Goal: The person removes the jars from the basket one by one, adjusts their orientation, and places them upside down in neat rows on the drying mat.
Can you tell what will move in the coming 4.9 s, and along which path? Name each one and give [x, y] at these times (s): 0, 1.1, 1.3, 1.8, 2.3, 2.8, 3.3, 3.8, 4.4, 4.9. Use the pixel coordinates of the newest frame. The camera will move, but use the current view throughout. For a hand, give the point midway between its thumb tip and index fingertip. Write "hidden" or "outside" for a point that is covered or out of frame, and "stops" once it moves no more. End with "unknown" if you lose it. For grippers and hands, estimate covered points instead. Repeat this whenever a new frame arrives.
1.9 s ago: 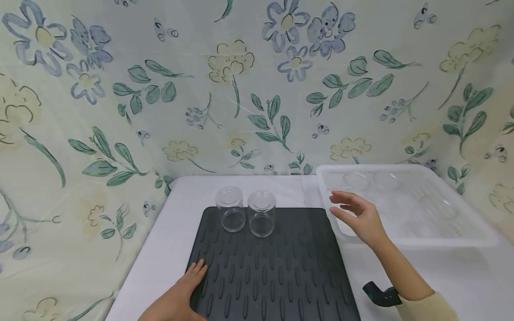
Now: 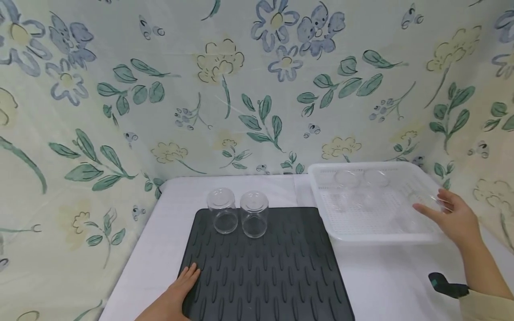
clear plastic jar: [416, 210] [415, 207] [416, 207] [417, 202] [409, 198] [388, 200] [361, 205] [332, 218] [309, 234] [295, 244]
right hand: [438, 197] [439, 198] [442, 196] [438, 188] [426, 182] [404, 187] [377, 194] [345, 207] [316, 222] [301, 234]

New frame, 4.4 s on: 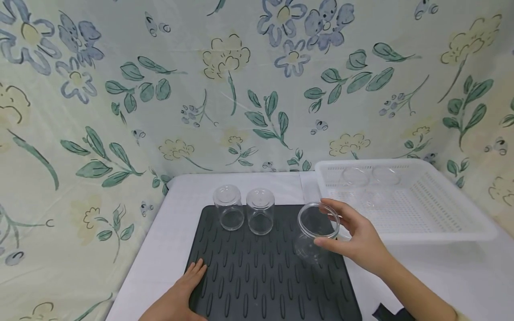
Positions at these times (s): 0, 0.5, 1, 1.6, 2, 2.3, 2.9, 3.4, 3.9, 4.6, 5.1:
clear plastic jar: [315, 234] [301, 244] [299, 249] [293, 254] [288, 256] [287, 257] [289, 252] [290, 242] [288, 240] [296, 239] [300, 235]
right hand: [323, 220] [307, 233] [303, 238] [298, 242] [296, 245] [296, 249] [302, 247] [292, 256] [290, 256] [321, 246] [335, 235]

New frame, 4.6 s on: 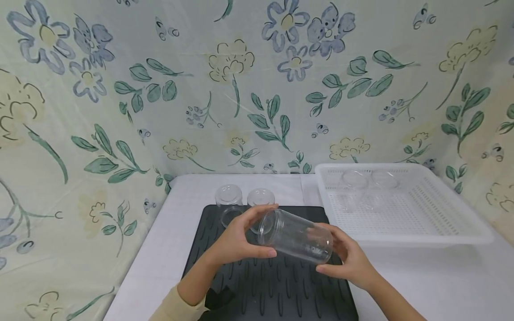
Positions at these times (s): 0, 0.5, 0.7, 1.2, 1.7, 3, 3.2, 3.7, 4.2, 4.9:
clear plastic jar: [296, 236] [299, 233] [299, 233] [302, 235] [300, 238] [295, 208] [293, 209] stops
left hand: [281, 227] [283, 237] [286, 239] [296, 248] [300, 252] [232, 275] [223, 281] [218, 288] unknown
right hand: [320, 245] [334, 233] [332, 230] [320, 226] [311, 227] [303, 196] [300, 197] [297, 199] [297, 199] [323, 188]

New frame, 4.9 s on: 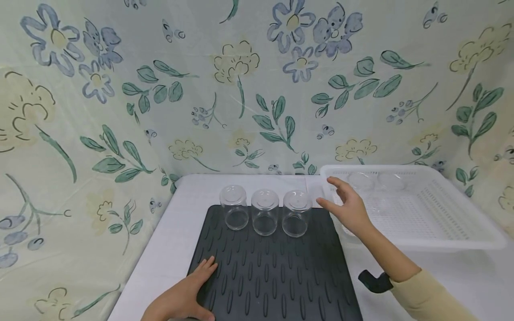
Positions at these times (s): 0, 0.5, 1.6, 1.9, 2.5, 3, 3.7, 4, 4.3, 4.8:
clear plastic jar: [357, 191] [357, 191] [357, 191] [355, 193] [353, 193] [353, 193] [360, 195] [363, 195] [362, 195] [352, 202]
right hand: [328, 190] [359, 182] [369, 179] [369, 180] [367, 182] [368, 183] [377, 184] [380, 183] [381, 184] [369, 192]

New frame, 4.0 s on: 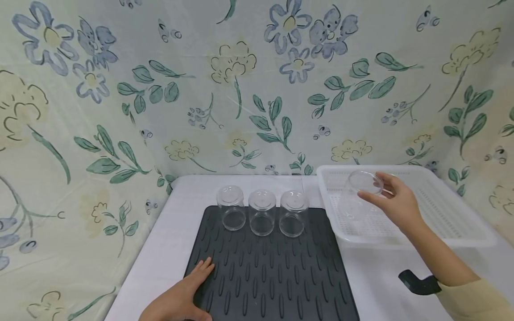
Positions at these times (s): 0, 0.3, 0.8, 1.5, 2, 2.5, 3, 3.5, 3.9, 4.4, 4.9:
clear plastic jar: [359, 194] [359, 195] [349, 201] [326, 220] [309, 242] [297, 254] [293, 260] [288, 260] [287, 257] [286, 250] [287, 250]
right hand: [376, 183] [376, 183] [366, 191] [342, 209] [323, 228] [309, 241] [303, 246] [299, 247] [299, 247] [293, 263] [287, 268]

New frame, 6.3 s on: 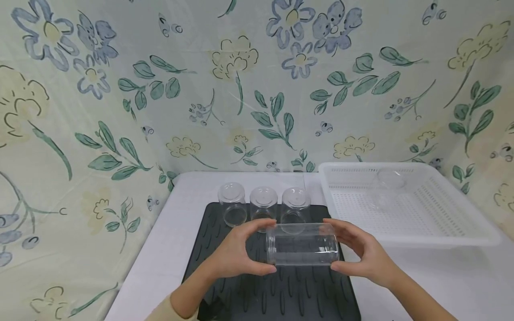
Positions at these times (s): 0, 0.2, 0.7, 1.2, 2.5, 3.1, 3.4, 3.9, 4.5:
clear plastic jar: [302, 244] [302, 241] [304, 242] [303, 247] [290, 244] [269, 246] [263, 245] stops
left hand: [280, 245] [283, 246] [291, 253] [301, 261] [254, 267] [222, 284] [222, 285] unknown
right hand: [333, 242] [336, 236] [325, 229] [311, 234] [296, 233] [273, 234] [266, 234] [262, 236] [262, 236]

